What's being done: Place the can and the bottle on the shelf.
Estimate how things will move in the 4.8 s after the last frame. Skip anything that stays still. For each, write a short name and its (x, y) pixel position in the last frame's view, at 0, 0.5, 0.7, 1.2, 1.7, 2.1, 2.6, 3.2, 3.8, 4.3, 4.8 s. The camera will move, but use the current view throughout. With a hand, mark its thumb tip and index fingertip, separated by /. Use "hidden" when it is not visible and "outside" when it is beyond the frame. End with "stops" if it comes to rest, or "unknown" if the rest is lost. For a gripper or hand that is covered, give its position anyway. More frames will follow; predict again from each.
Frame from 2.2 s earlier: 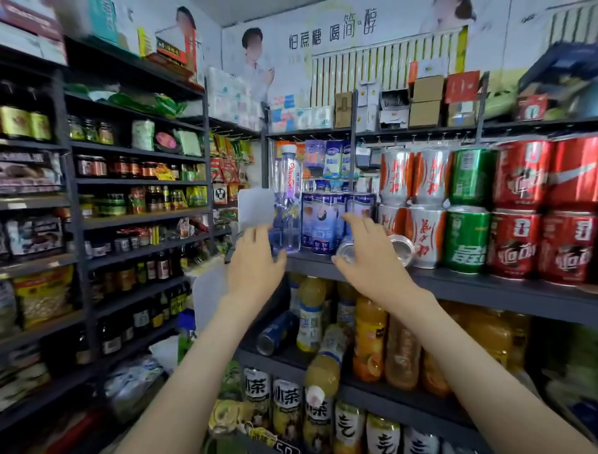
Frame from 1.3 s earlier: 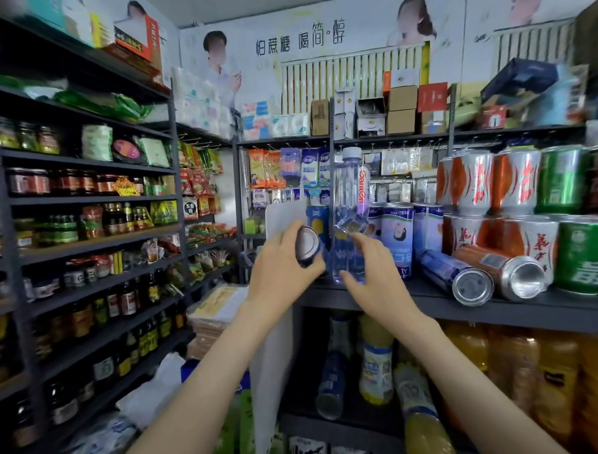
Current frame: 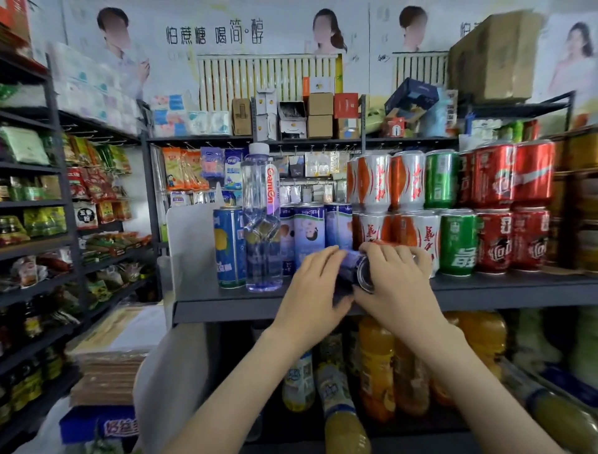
blue almond milk can: (355, 268) (358, 240) (349, 239) (349, 238) (349, 238) (349, 238) hidden hidden hidden hidden hidden
orange and white can: (419, 260) (393, 261) (393, 261) (395, 247) (392, 241) (416, 249) hidden hidden hidden hidden hidden
left hand: (350, 290)/(345, 248) (377, 240)/(345, 232) (369, 243)/(336, 229) (371, 263)/(359, 226) (401, 266)/(390, 236) outside/(590, 256) outside outside outside outside outside
right hand: (364, 295)/(368, 258) (386, 258)/(414, 230) (386, 272)/(417, 236) (378, 229)/(410, 202) (409, 250)/(425, 218) outside outside outside outside outside outside

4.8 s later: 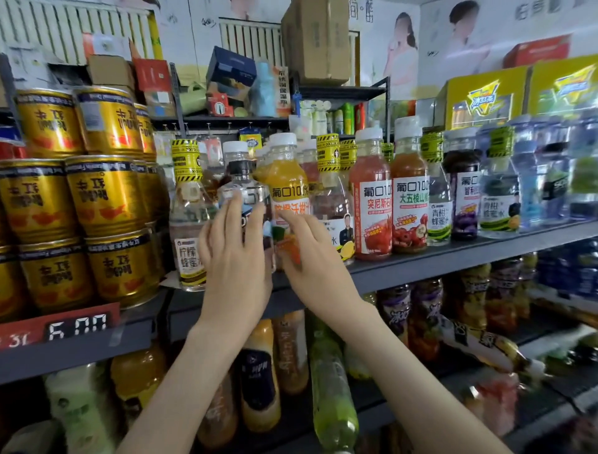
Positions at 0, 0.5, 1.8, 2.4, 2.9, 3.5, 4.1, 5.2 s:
black-capped soda water bottle: (245, 211) (258, 226) stops
iced tea bottle with white cap: hidden hidden outside outside outside (559, 269) (559, 276) (559, 276)
left hand: (259, 255)/(256, 204) (514, 246)/(503, 212) outside outside/(583, 298) (590, 280)/(562, 262) (570, 281)/(541, 268) outside outside
right hand: (286, 248)/(280, 207) (516, 240)/(514, 207) outside outside/(581, 296) outside/(584, 254) (597, 281)/(583, 266) outside outside

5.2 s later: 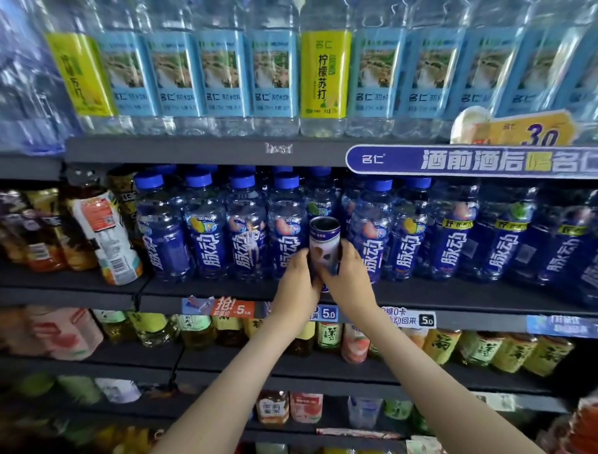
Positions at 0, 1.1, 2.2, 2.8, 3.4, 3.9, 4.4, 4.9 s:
left hand: (317, 271)/(312, 249) outside outside outside outside outside outside outside
right hand: (319, 263)/(336, 243) outside outside outside outside outside outside outside

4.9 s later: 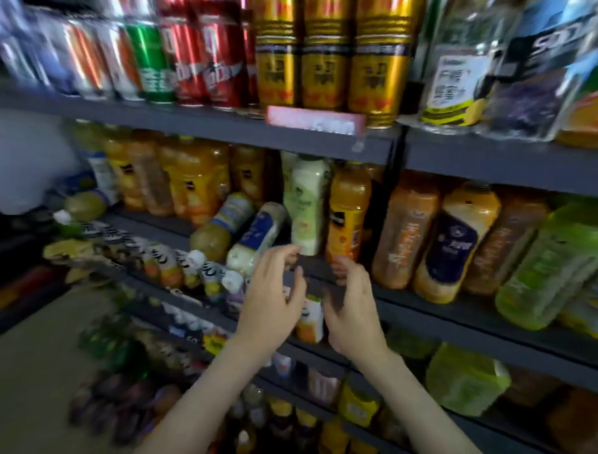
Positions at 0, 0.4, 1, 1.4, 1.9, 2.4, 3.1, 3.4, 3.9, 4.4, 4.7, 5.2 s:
white bottle with blue label: (254, 243) (255, 245) (258, 205) (266, 194) (266, 195) stops
yellow juice bottle with blue label: (221, 229) (221, 229) (225, 232) (230, 232) (225, 232) (227, 194) (234, 196) stops
yellow juice bottle with blue label: (84, 206) (84, 206) (84, 206) (84, 206) (84, 206) (84, 206) (84, 206) (84, 206) (87, 192) (89, 161) (101, 163) (97, 160)
left hand: (303, 266)/(303, 247) (166, 248)/(183, 227) (217, 256)/(217, 215) (228, 261)/(233, 223) (228, 257)/(225, 219) (222, 193)/(218, 181) (151, 204)/(156, 185) (33, 184)/(47, 178) (78, 210)/(76, 178) (97, 178)/(95, 162) (105, 174)/(107, 158) (74, 188)/(61, 172)
right hand: (324, 288)/(330, 252) (264, 279)/(254, 230) (239, 216)/(272, 197) (251, 187)/(285, 183) (263, 217)/(284, 192) (222, 223)/(242, 199) (169, 225)/(172, 204) (103, 226)/(94, 193) (81, 209)/(84, 177) (65, 156)/(95, 140) (97, 179)/(106, 158) (60, 193)/(61, 174)

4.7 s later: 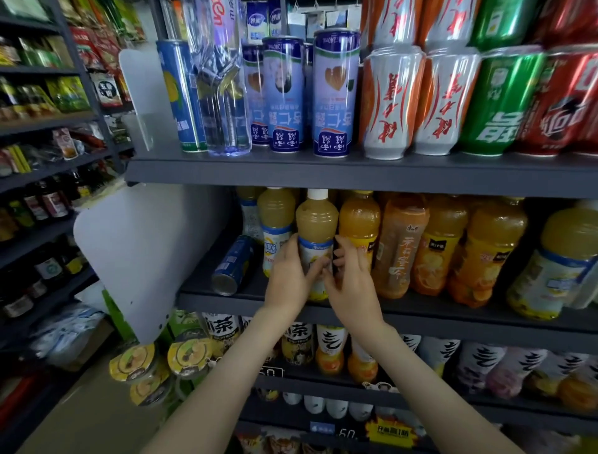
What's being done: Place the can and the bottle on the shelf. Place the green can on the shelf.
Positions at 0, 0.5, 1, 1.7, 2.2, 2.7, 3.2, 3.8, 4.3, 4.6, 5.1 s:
slim blue lemon can: (234, 265) (233, 263) (233, 249) (243, 243) (248, 248) hidden hidden hidden hidden hidden hidden
left hand: (325, 255)/(303, 232) (240, 280)/(208, 260) (243, 238)/(216, 220) (260, 271)/(228, 239) (369, 369)/(365, 358) outside outside outside outside unknown
right hand: (325, 267)/(335, 234) (268, 297)/(268, 268) (277, 277)/(276, 253) (307, 279)/(306, 264) (381, 360)/(384, 348) outside outside outside outside unknown

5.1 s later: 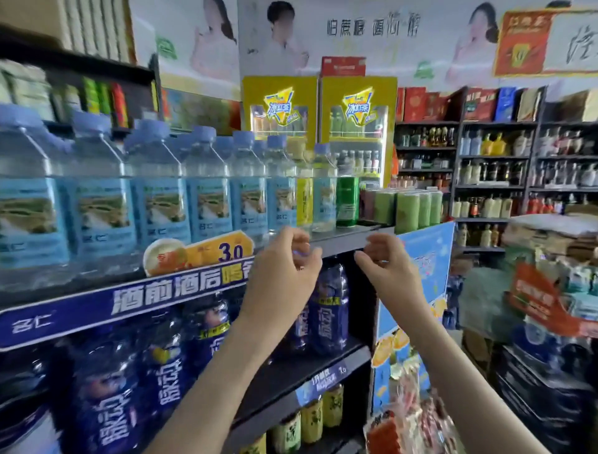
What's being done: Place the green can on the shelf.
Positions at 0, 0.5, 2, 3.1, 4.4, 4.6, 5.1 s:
left hand: (320, 245)/(313, 238) (348, 194)/(341, 188) unknown
right hand: (356, 251)/(364, 238) (336, 208)/(346, 195) unknown

